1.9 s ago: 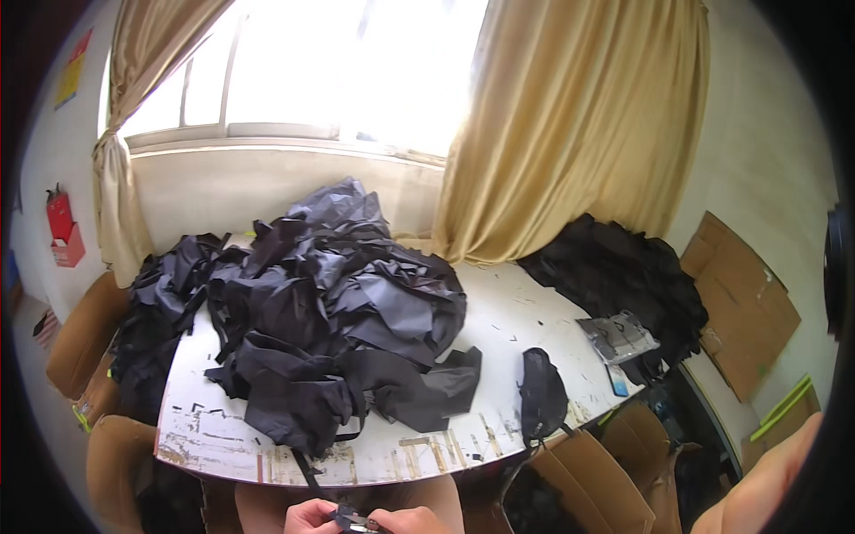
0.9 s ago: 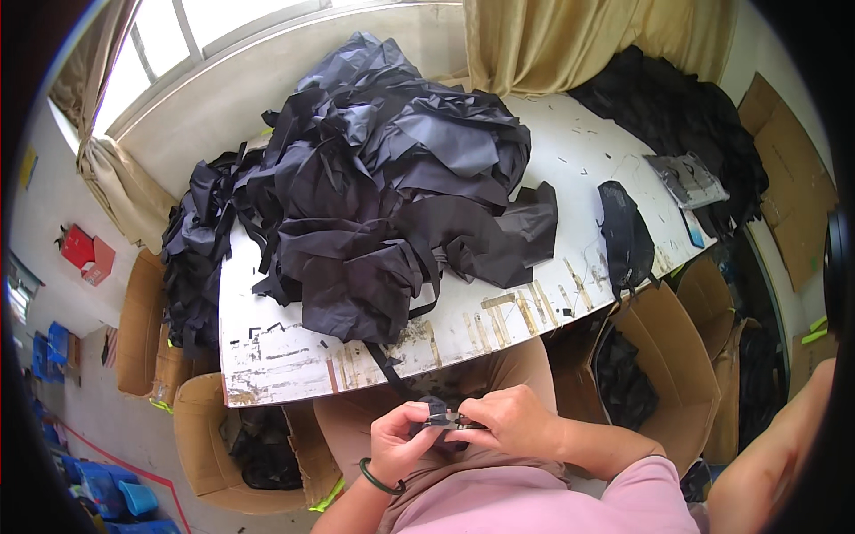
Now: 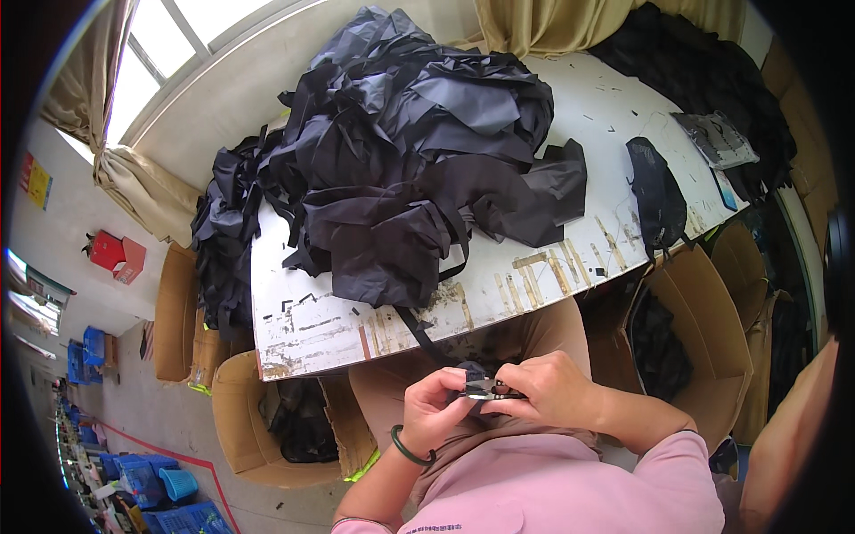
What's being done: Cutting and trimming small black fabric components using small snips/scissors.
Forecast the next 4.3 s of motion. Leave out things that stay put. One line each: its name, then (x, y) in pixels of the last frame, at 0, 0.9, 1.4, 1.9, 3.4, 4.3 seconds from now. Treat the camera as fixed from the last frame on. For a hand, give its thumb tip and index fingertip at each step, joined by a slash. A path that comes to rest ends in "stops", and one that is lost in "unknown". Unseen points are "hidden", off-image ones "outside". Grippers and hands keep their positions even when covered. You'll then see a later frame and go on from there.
small metal thread snips: (492, 390) (518, 377) (545, 369) hidden (492, 232) (423, 488)
black fabric piece with long strap: (472, 387) (481, 398) (500, 397) (723, 236) hidden hidden
black fabric panel: (383, 264) (383, 264) (383, 264) (383, 264) (418, 312) (395, 343)
left hand: (474, 398)/(473, 391) (481, 397)/(481, 389) (484, 400)/(487, 378) (380, 262)/(364, 248) (398, 372)/(410, 376) (392, 380)/(426, 298)
right hand: (492, 410)/(511, 390) (513, 393)/(530, 380) (521, 383)/(528, 373) (805, 291)/(802, 295) (448, 261)/(459, 265) (384, 496)/(366, 455)

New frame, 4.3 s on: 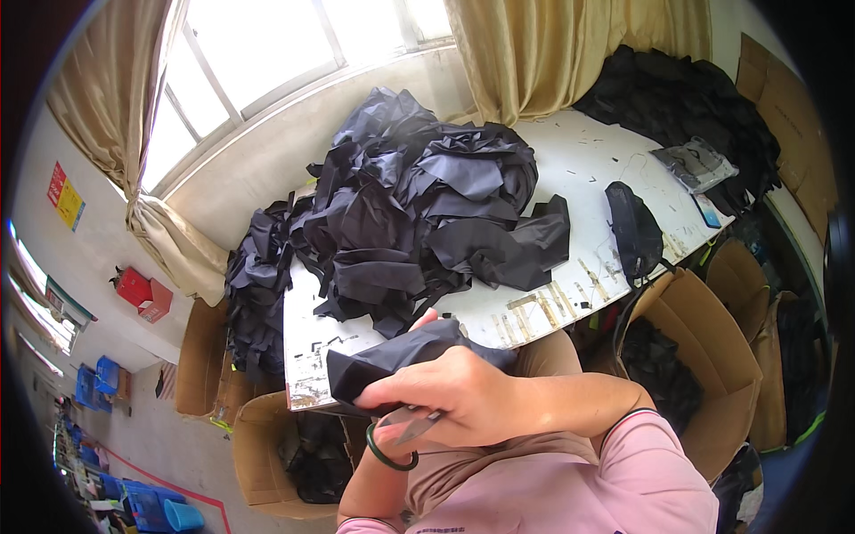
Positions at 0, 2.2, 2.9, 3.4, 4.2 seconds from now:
small metal thread snips: (419, 422) (511, 365) (511, 368) (523, 327) (513, 354)
black fabric panel: (407, 358) (502, 386) (450, 376) (431, 360) (467, 391)
left hand: (403, 362)/(426, 315) (288, 476)/(334, 466) (438, 381)/(441, 363) (365, 376)/(371, 369) (465, 393)/(453, 383)
right hand: (393, 427)/(383, 396) (487, 371)/(496, 368) (479, 386)/(483, 376) (486, 350)/(514, 348) (478, 367)/(483, 348)

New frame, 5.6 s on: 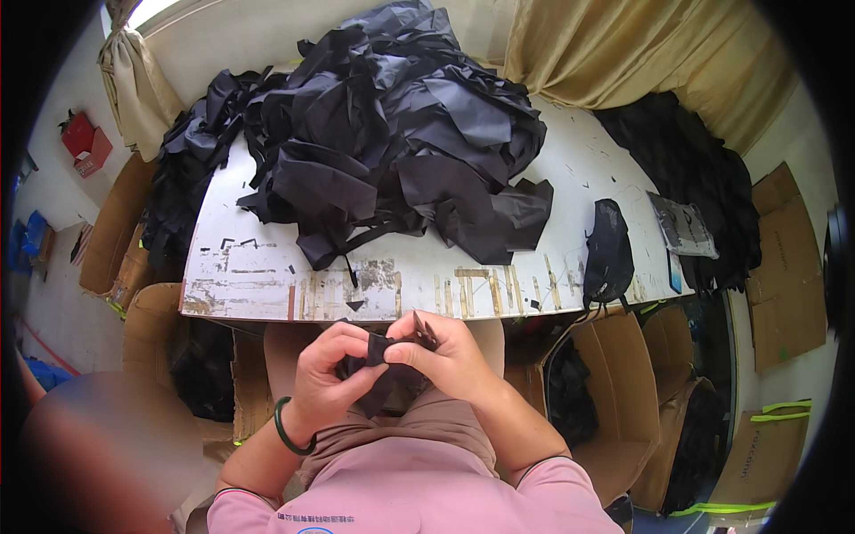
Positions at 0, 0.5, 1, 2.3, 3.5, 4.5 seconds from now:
small metal thread snips: (425, 334) (435, 324) (442, 317) (341, 339) hidden hidden
black fabric panel: (387, 374) (392, 374) (399, 377) (387, 399) (391, 353) (415, 344)
black pouch with straps: (608, 252) (608, 252) (608, 252) (608, 252) (617, 239) (682, 387)
left hand: (380, 370)/(379, 357) (381, 369)/(381, 360) (386, 375)/(380, 367) (343, 385)/(345, 366) (289, 308)/(298, 302) (388, 262)/(398, 249)
right hand: (388, 354)/(390, 347) (403, 342)/(392, 334) (407, 342)/(403, 331) (358, 323)/(347, 297) (630, 226)/(639, 227) (711, 406)/(706, 405)

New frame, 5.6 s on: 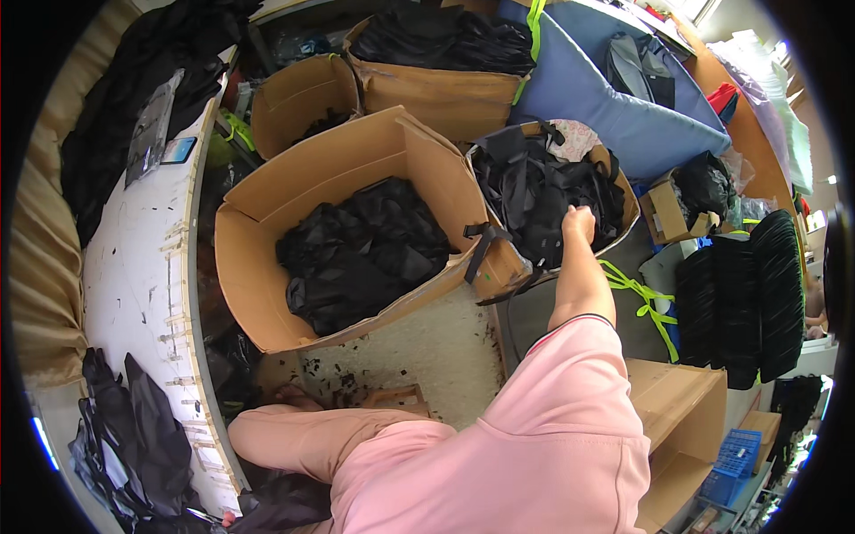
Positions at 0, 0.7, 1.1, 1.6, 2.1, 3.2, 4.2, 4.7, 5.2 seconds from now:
small metal thread snips: (207, 517) outside outside outside outside outside (248, 531) outside outside
black fabric panel: (281, 505) outside outside outside outside outside outside outside outside
left hand: outside/(229, 533) outside outside outside outside outside outside outside outside
right hand: (569, 209)/(573, 212) outside outside outside outside outside outside outside outside

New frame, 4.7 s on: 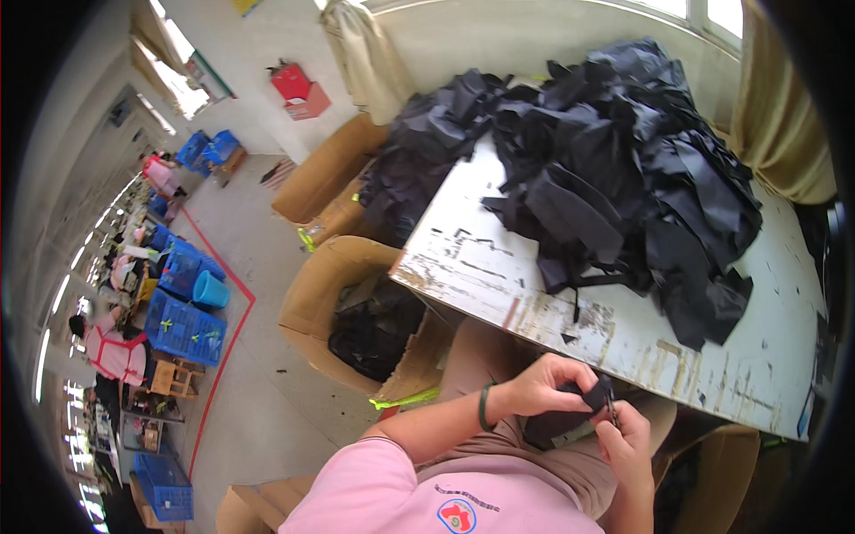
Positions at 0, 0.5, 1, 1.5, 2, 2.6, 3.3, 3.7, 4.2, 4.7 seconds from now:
small metal thread snips: (612, 410) (604, 405) (593, 415) (587, 415) (589, 416) (591, 424) (576, 438) (573, 441) (604, 419) (593, 417)
black fabric panel: (572, 411) (573, 420) (574, 414) (572, 415) (573, 414) (567, 425) (556, 441) (549, 444) (572, 416) (580, 411)
left hand: (585, 408)/(589, 403) (556, 406)/(557, 398) (555, 413)/(560, 406) (559, 418)/(562, 410) (560, 420)/(567, 413) (555, 422)/(562, 418) (542, 436)/(550, 433) (539, 441)/(550, 437) (566, 416)/(574, 411) (573, 413)/(581, 405)
right hand: (597, 426)/(597, 424) (593, 418)/(595, 415) (579, 430)/(587, 426) (573, 431)/(590, 421) (577, 431)/(590, 423) (581, 437)/(594, 429) (569, 456)/(587, 440) (568, 459)/(583, 443) (586, 439)/(605, 430) (579, 434)/(603, 424)

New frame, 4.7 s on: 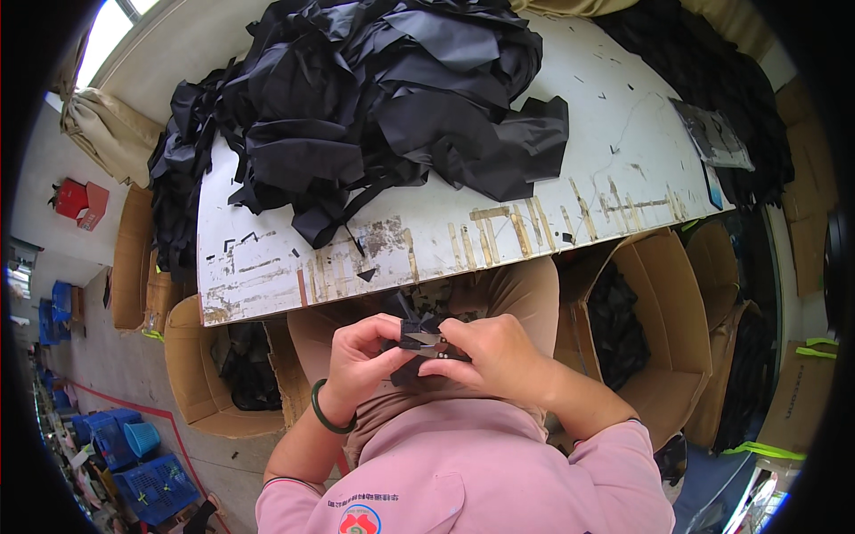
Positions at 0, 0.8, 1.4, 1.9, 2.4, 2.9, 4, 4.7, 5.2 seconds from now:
small metal thread snips: (433, 346) (432, 353) (456, 318) (441, 354) (462, 321) (436, 361) (438, 367) stops
black fabric panel: (415, 347) (417, 346) (432, 369) (422, 399) (439, 397) (431, 405) stops
left hand: (411, 353)/(412, 341) (414, 359)/(416, 350) (402, 371)/(405, 357) (369, 363)/(381, 358) (386, 370)/(398, 368) (378, 369)/(394, 367) (385, 377)/(400, 373) stops
right hand: (428, 372)/(452, 345) (431, 369)/(455, 352) (437, 342)/(442, 329) (433, 374)/(441, 339) (434, 339)/(443, 318) (435, 378)/(443, 350) (433, 392)/(448, 363) unknown

